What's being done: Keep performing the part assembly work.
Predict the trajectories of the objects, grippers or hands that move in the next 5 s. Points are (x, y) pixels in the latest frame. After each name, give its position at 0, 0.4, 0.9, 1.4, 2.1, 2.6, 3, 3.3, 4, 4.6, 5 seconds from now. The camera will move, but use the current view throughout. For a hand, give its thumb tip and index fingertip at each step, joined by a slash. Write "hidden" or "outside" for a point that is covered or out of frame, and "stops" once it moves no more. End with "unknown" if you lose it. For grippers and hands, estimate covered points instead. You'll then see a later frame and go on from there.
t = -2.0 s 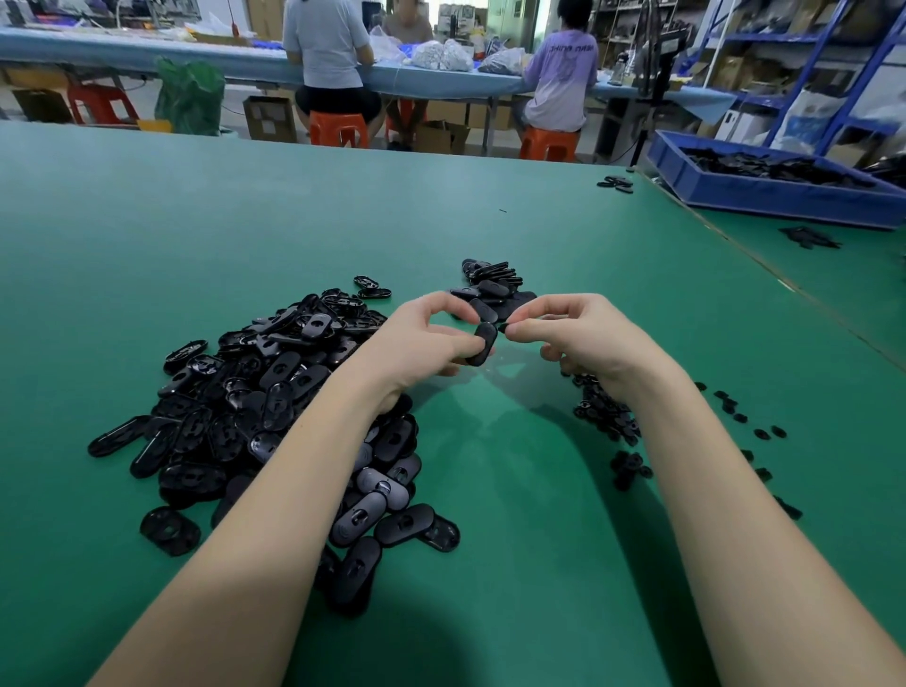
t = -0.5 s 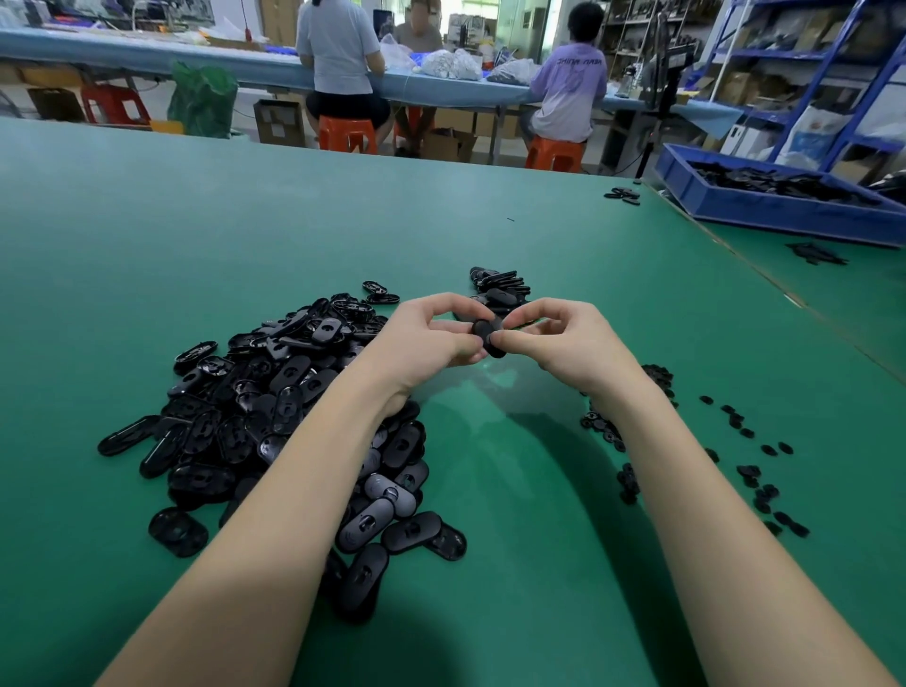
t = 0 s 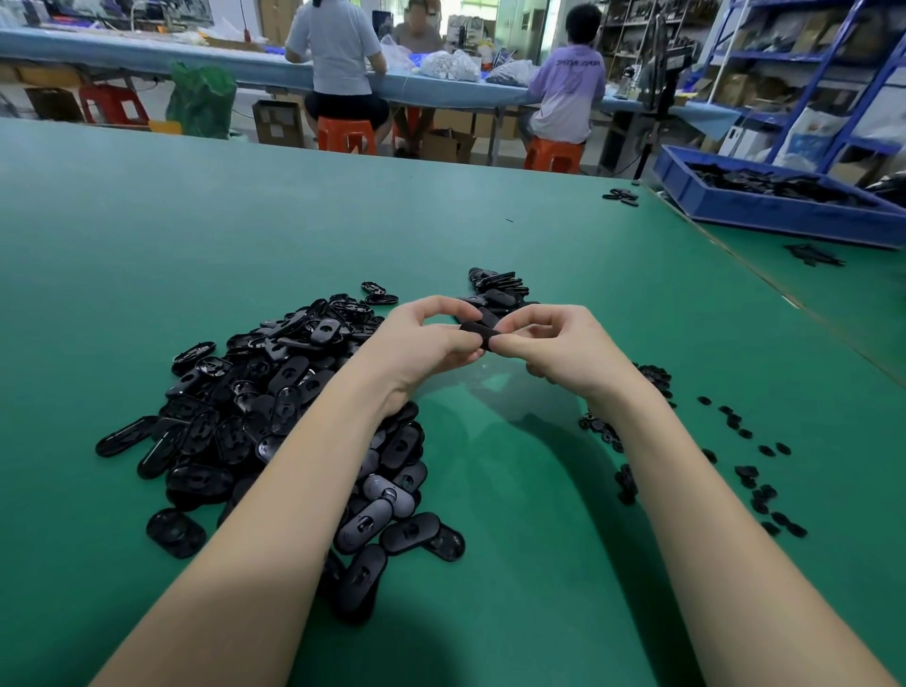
black oval plastic shell: (480, 333) (481, 335) (485, 334) (482, 338) (501, 297) hidden hidden hidden hidden hidden hidden
black oval plastic shell: (399, 446) (399, 446) (399, 446) (399, 446) (399, 446) (399, 446) (399, 446) (402, 438) (493, 370) (492, 351) (486, 345)
left hand: (474, 348)/(479, 324) (483, 351)/(483, 333) (489, 347)/(487, 331) (482, 354)/(483, 337) (465, 321)/(465, 321) (462, 319)/(466, 320) (443, 278)/(473, 322) (435, 278)/(469, 324) (484, 337)/(492, 340) (468, 350)/(488, 341) (462, 355)/(479, 340)
right hand: (489, 340)/(497, 340) (493, 344)/(504, 346) (494, 342)/(508, 343) (494, 347)/(505, 349) (508, 301)/(512, 295) (478, 366)/(478, 368) (423, 441)/(404, 419) (422, 450)/(419, 423) (504, 359)/(490, 343) (583, 371)/(577, 373) (576, 376)/(568, 376)

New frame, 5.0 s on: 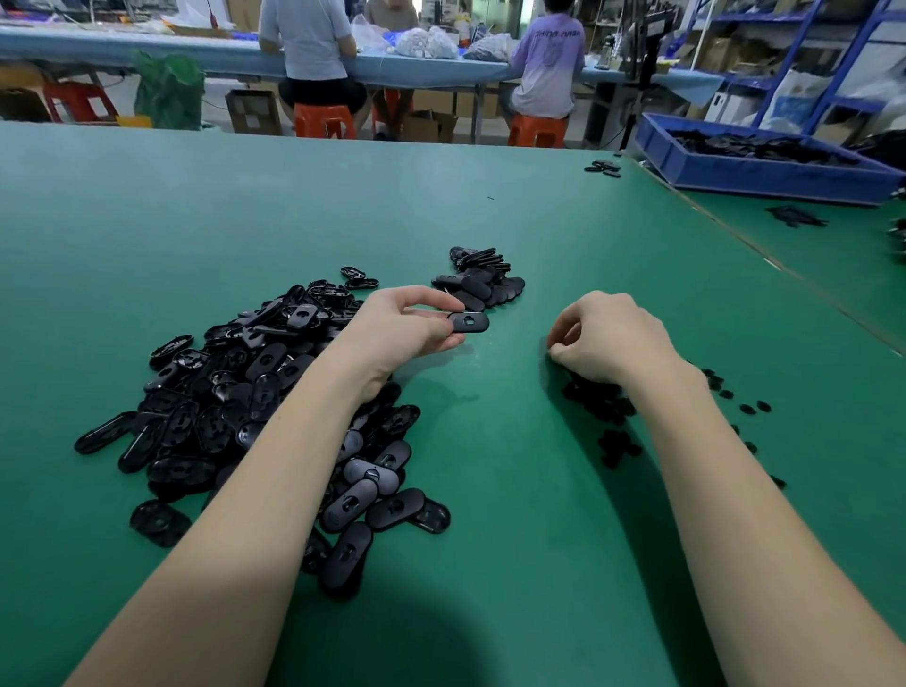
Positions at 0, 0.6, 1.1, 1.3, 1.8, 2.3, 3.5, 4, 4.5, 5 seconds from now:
black oval plastic shell: (467, 322) (474, 322) (471, 322) (474, 316) (467, 319) (466, 321) (460, 319) (486, 275) hidden hidden
small black plastic insert: (551, 351) (481, 315) (478, 319) hidden hidden hidden hidden hidden hidden hidden
left hand: (443, 333)/(458, 317) (461, 338)/(467, 315) (464, 338)/(470, 314) (465, 332)/(473, 308) (456, 333)/(464, 315) (465, 336)/(467, 320) (455, 324)/(454, 310) (442, 301)/(448, 304) (425, 307)/(447, 306) (407, 308)/(442, 309)
right hand: (559, 348)/(551, 349) (492, 319)/(491, 311) (480, 322)/(491, 314) (477, 316)/(495, 311) (475, 322)/(484, 322) (475, 328)/(490, 329) (467, 333)/(471, 312) (488, 275)/(489, 266) (459, 371)/(453, 370) (417, 414)/(407, 402)

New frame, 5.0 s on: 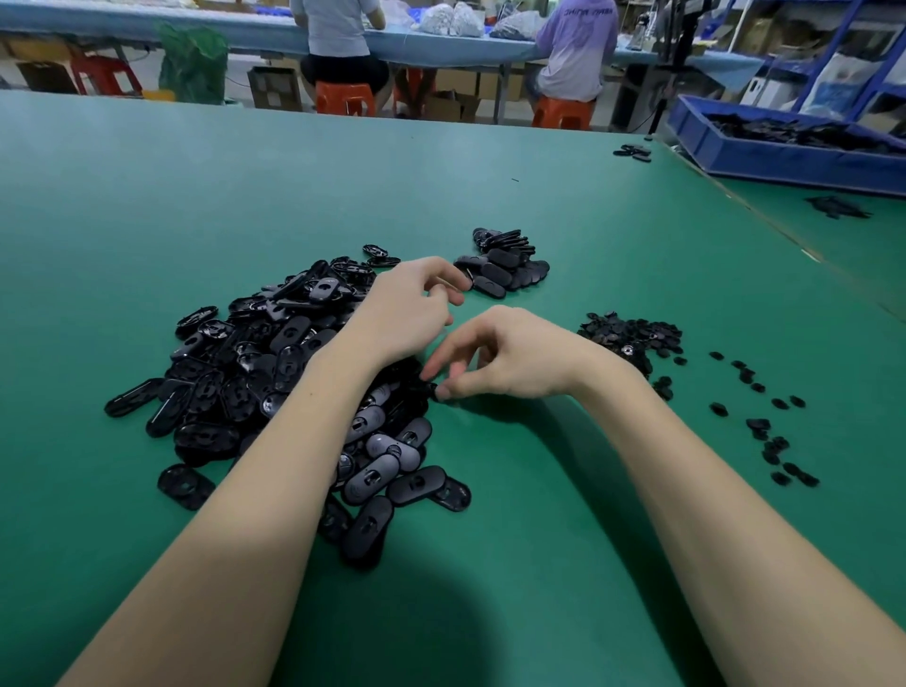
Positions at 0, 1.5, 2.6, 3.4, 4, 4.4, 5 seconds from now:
black oval plastic shell: (418, 395) (500, 327) (485, 314) (493, 314) (495, 310) (496, 303) (494, 301)
small black plastic insert: hidden hidden (583, 332) (550, 301) (504, 307) (502, 301) hidden
left hand: (431, 286)/(466, 288) (515, 316)/(513, 302) (466, 322)/(486, 303) (489, 322)/(494, 300) (495, 327)/(499, 299) (497, 323)/(499, 295) (490, 313)/(492, 294)
right hand: (439, 393)/(429, 380) (544, 294)/(545, 305) (592, 337)/(590, 333) (557, 293)/(551, 304) (508, 313)/(508, 309) (506, 311)/(501, 309) (494, 303)/(508, 302)

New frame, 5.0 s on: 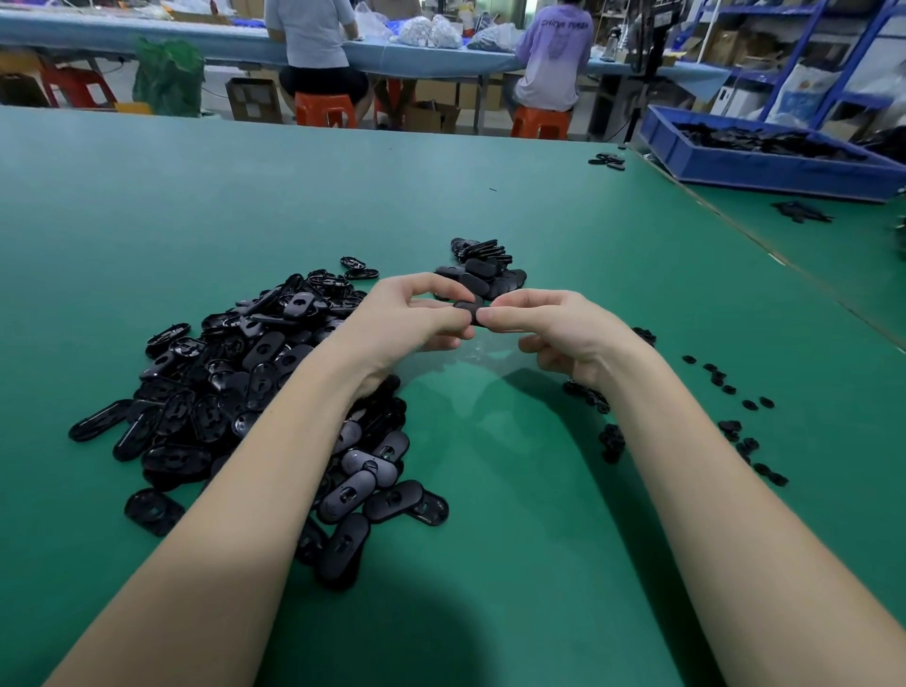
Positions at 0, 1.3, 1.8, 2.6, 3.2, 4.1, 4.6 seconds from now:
black oval plastic shell: (470, 312) (464, 303) (475, 285) hidden hidden hidden hidden
left hand: (467, 323)/(468, 305) (457, 309)/(454, 293) (441, 301)/(447, 300) (416, 258)/(434, 296) (417, 266)/(432, 303) (461, 324)/(464, 310) (455, 318)/(467, 308)
right hand: (470, 314)/(483, 312) (474, 314)/(478, 297) (472, 293)/(478, 278) (396, 389)/(392, 368) (396, 389)/(399, 369) (481, 326)/(473, 307) (579, 298)/(569, 300)

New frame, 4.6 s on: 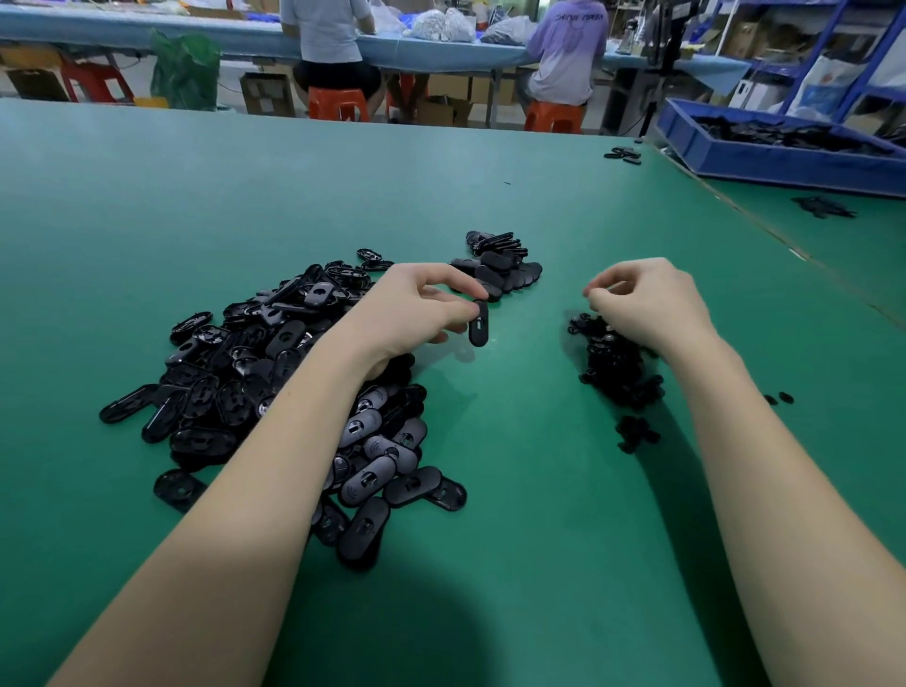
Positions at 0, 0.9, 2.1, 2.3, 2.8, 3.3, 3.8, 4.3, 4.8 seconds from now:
black oval plastic shell: (478, 323) (477, 302) (492, 311) (499, 316) (500, 319) (489, 292) (487, 293) (486, 304) (477, 306)
small black plastic insert: hidden (520, 288) (499, 294) (506, 295) (500, 299) (498, 289) hidden hidden hidden
left hand: (471, 309)/(483, 299) (459, 315)/(472, 289) (479, 328)/(484, 303) (486, 328)/(493, 302) (485, 327)/(497, 303) (485, 312)/(481, 284) (485, 311)/(483, 283) (478, 311)/(475, 297) (475, 323)/(469, 302)
right hand: (595, 291)/(584, 293) (529, 281)/(522, 290) (507, 294)/(501, 304) (506, 295)/(506, 310) (503, 301)/(502, 299) (501, 297)/(500, 296) (497, 296)/(506, 293) (482, 298)/(492, 297) (487, 311)/(498, 312)

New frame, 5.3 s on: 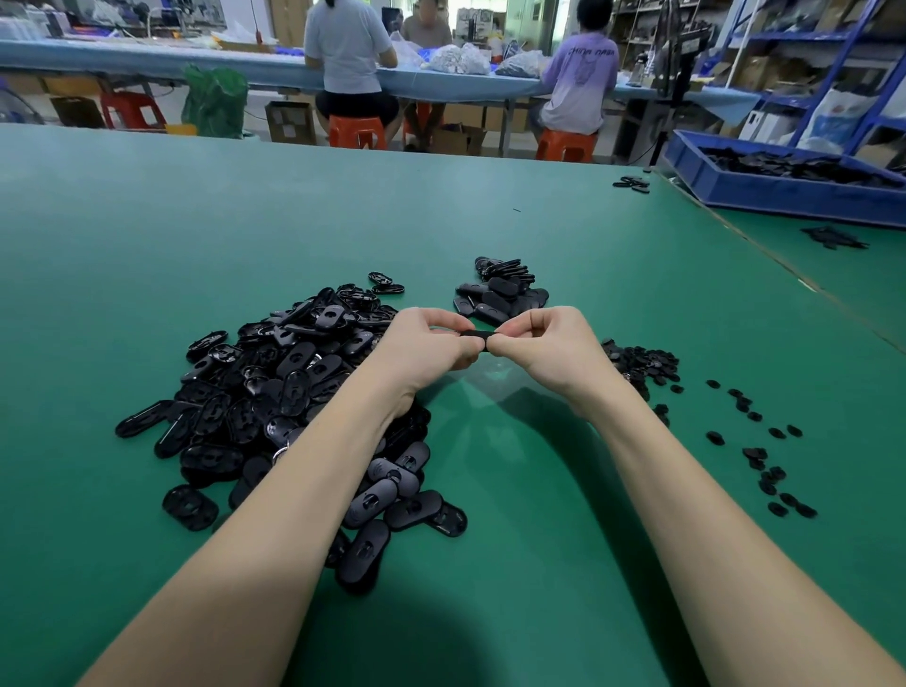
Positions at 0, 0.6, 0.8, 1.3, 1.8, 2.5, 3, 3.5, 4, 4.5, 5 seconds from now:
black oval plastic shell: (478, 337) (482, 340) (482, 341) (483, 338) (493, 332) (481, 337) (478, 340) (502, 301) hidden hidden hidden
black oval plastic shell: (388, 289) (388, 289) (388, 289) (388, 289) (388, 289) (388, 289) (388, 289) (388, 289) (388, 289) (399, 288) (499, 328)
left hand: (478, 349)/(472, 335) (480, 356)/(476, 342) (478, 357)/(474, 343) (475, 349)/(477, 333) (476, 328)/(485, 320) (483, 354)/(479, 336) (480, 356)/(474, 340) (482, 323)/(477, 318) (501, 340)/(497, 345) (502, 345)/(498, 350) (490, 335)/(492, 312)
right hand: (485, 341)/(497, 342) (487, 348)/(501, 349) (488, 350)/(500, 351) (491, 345)/(500, 346) (497, 339)/(502, 337) (487, 350)/(498, 348) (489, 352)/(500, 348) (507, 311)/(514, 301) (430, 287)/(413, 284) (410, 277)/(407, 281) (515, 316)/(505, 323)

